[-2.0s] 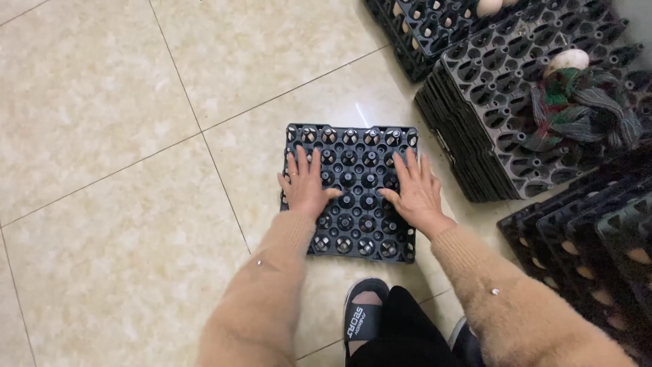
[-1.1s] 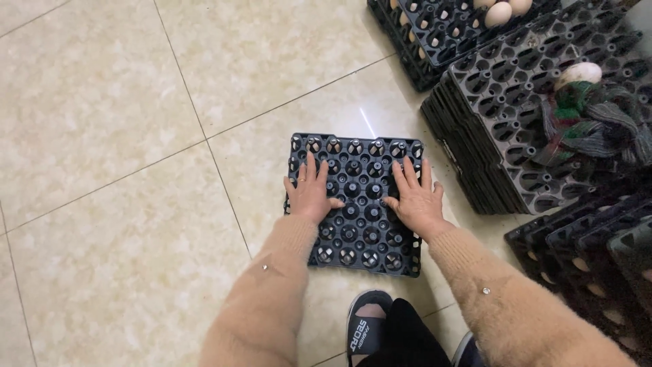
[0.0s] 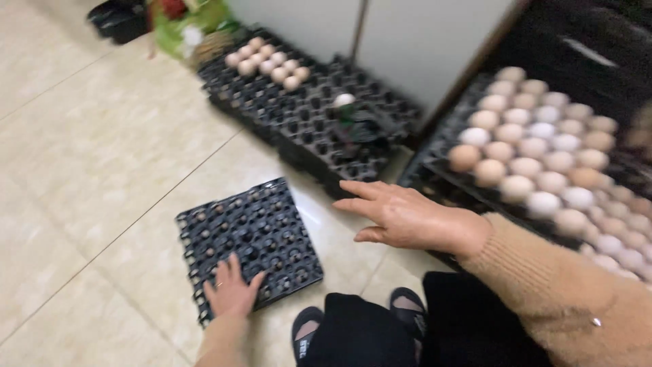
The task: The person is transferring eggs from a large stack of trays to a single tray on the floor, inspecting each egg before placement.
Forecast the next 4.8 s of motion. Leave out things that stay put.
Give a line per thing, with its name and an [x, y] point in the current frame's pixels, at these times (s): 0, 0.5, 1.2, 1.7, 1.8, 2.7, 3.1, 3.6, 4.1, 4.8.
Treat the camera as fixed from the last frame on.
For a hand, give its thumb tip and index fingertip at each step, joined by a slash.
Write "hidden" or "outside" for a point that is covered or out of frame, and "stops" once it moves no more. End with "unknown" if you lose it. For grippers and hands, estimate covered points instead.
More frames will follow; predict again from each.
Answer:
brown egg: [465, 157] [465, 157] [460, 154] [413, 183] [391, 214] [192, 325] [214, 314] [214, 310] [215, 304] [215, 304]
light tan egg: [490, 172] [490, 172] [490, 172] [490, 172] [490, 172] [490, 172] [490, 172] [490, 172] [505, 173] [393, 225]
left hand: [262, 273]/[231, 255] [324, 246]/[303, 219] [390, 248]/[387, 222] [404, 242]/[380, 197] [404, 244]/[379, 203] [208, 321]/[183, 318] [226, 312]/[206, 311] [240, 299]/[213, 289] [335, 265]/[329, 249] [397, 233]/[395, 200]
right hand: [360, 240]/[340, 204] [467, 168]/[481, 139] [455, 160]/[462, 143] [416, 191]/[421, 161] [389, 212]/[399, 190] [390, 228]/[391, 199] [399, 229]/[398, 203] [531, 167]/[531, 152] [493, 183]/[505, 158] [398, 226]/[396, 189]

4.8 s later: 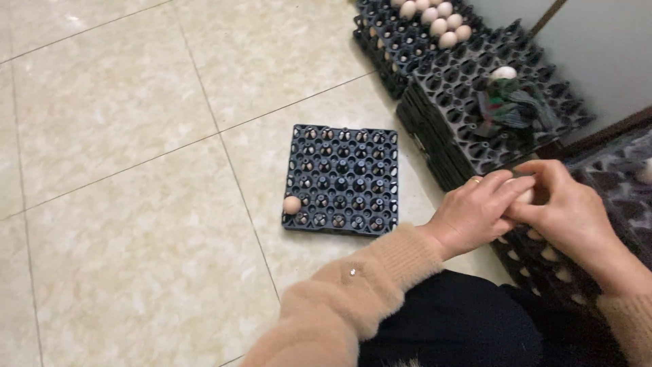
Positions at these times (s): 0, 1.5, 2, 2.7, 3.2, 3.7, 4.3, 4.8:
light tan egg: [523, 196] [300, 181] stops
cream egg: hidden outside outside [476, 198] [294, 164] [293, 162] [303, 161] [303, 161]
white egg: hidden hidden hidden hidden hidden outside outside [586, 224]
left hand: [506, 215]/[528, 180] [348, 188]/[340, 168] [466, 201]/[478, 178] [475, 216]/[475, 187] [301, 172]/[288, 160] [298, 165]/[287, 153] [414, 179]/[416, 162] [549, 255]/[596, 211]
right hand: [511, 209]/[527, 174] outside outside [507, 220]/[520, 193] [530, 218]/[533, 192] [588, 210]/[593, 189] outside [551, 245]/[581, 216]

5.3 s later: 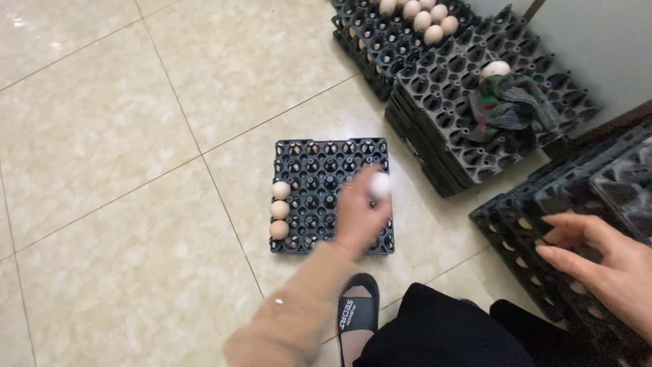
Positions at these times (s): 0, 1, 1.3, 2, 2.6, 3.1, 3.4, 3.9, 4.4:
white egg: [380, 186] [279, 160] [284, 165] stops
pale beige egg: outside outside outside outside [551, 242] [365, 174] [279, 144] [277, 150] [286, 149]
left hand: [383, 198]/[380, 168] [289, 167]/[270, 145] [322, 184]/[308, 157] [432, 214]/[433, 184] [530, 263]/[551, 218] [372, 185]/[360, 166] [286, 150]/[273, 136] [284, 148]/[272, 140] [315, 197]/[306, 176]
right hand: [545, 255]/[552, 224] [550, 253]/[555, 229] outside outside [542, 266]/[551, 205] [500, 246]/[499, 193] [494, 249]/[485, 214] [489, 239]/[483, 212] [624, 210]/[636, 184]

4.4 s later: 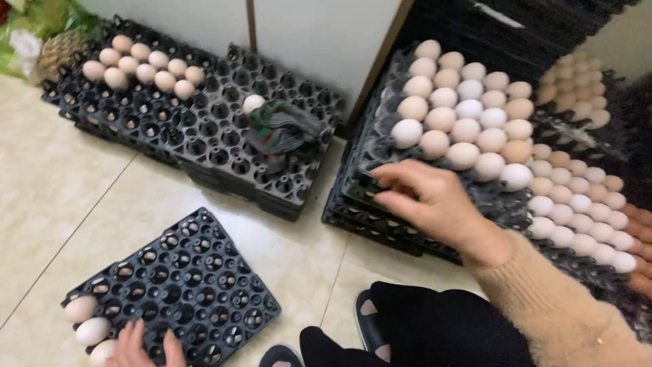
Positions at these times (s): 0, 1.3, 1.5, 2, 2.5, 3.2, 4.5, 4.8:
white egg: [515, 176] [463, 178] [364, 248] [314, 291] [110, 316] [104, 297] [107, 304] [107, 304]
pale pink egg: [489, 166] [489, 166] [489, 166] [489, 166] [489, 166] [489, 166] [499, 159] [433, 194]
left hand: [171, 332]/[141, 323] [303, 293]/[290, 264] [353, 292]/[327, 250] [325, 311]/[303, 279] [125, 311]/[96, 309] [108, 300]/[94, 292] [244, 317]/[231, 300] [299, 303]/[283, 268]
right hand: [383, 200]/[377, 176] [466, 189]/[465, 144] [376, 262]/[356, 207] [338, 289]/[307, 237] [343, 278]/[320, 247] [325, 282]/[305, 258] [489, 173]/[514, 146] [433, 212]/[441, 162]

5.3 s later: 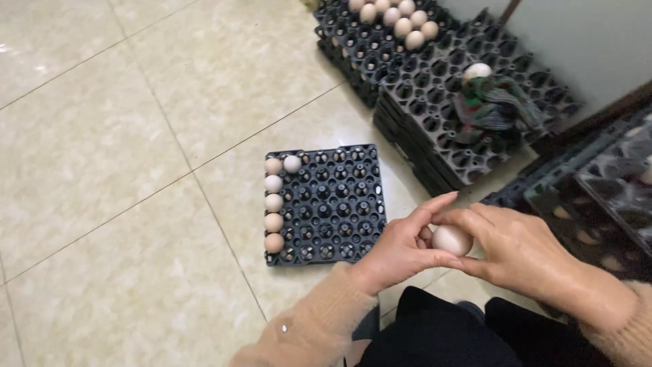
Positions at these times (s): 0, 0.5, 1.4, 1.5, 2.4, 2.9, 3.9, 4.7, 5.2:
pale pink egg: [451, 240] [289, 176] stops
pale beige egg: hidden hidden hidden hidden outside [592, 225] [285, 190] [293, 184] [296, 182]
left hand: [452, 266]/[452, 198] [300, 182]/[288, 173] [290, 176]/[283, 170] [290, 173]/[284, 168] [373, 236]/[370, 216] [519, 257]/[538, 207] [290, 197]/[282, 183] [295, 189]/[287, 185] [298, 181]/[293, 171]
right hand: [453, 265]/[447, 225] [468, 254]/[457, 222] [468, 254]/[459, 220] [469, 253]/[461, 220] outside [585, 247]/[592, 195] [447, 250]/[432, 214] [549, 191]/[548, 154] outside

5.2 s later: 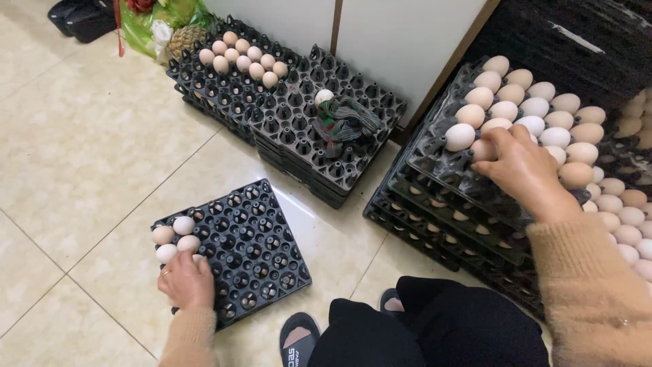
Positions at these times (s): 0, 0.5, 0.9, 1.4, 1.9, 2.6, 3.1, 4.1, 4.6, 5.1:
pale beige egg: [199, 262] [189, 280] stops
pinkish tan egg: [485, 150] [423, 173] [321, 264] [202, 291] [200, 294] [197, 300] stops
white egg: [459, 137] [459, 137] [459, 137] [459, 137] [459, 137] [457, 150] [378, 207] [214, 326] [210, 315] [213, 317]
left hand: [202, 259]/[193, 251] [339, 249]/[325, 215] [325, 277]/[316, 246] [210, 294]/[194, 283] [207, 297]/[195, 291] [258, 282]/[248, 267] [342, 261]/[322, 223] [229, 328]/[207, 317] [220, 320]/[204, 306] [219, 319]/[209, 308]
right hand: [476, 168]/[485, 138] [425, 190]/[428, 149] [321, 279]/[301, 221] [327, 275]/[311, 248] [332, 266]/[317, 241] [453, 161]/[459, 136] [386, 224]/[374, 176] [343, 269]/[325, 240] [349, 273]/[332, 248] [352, 274]/[336, 250]

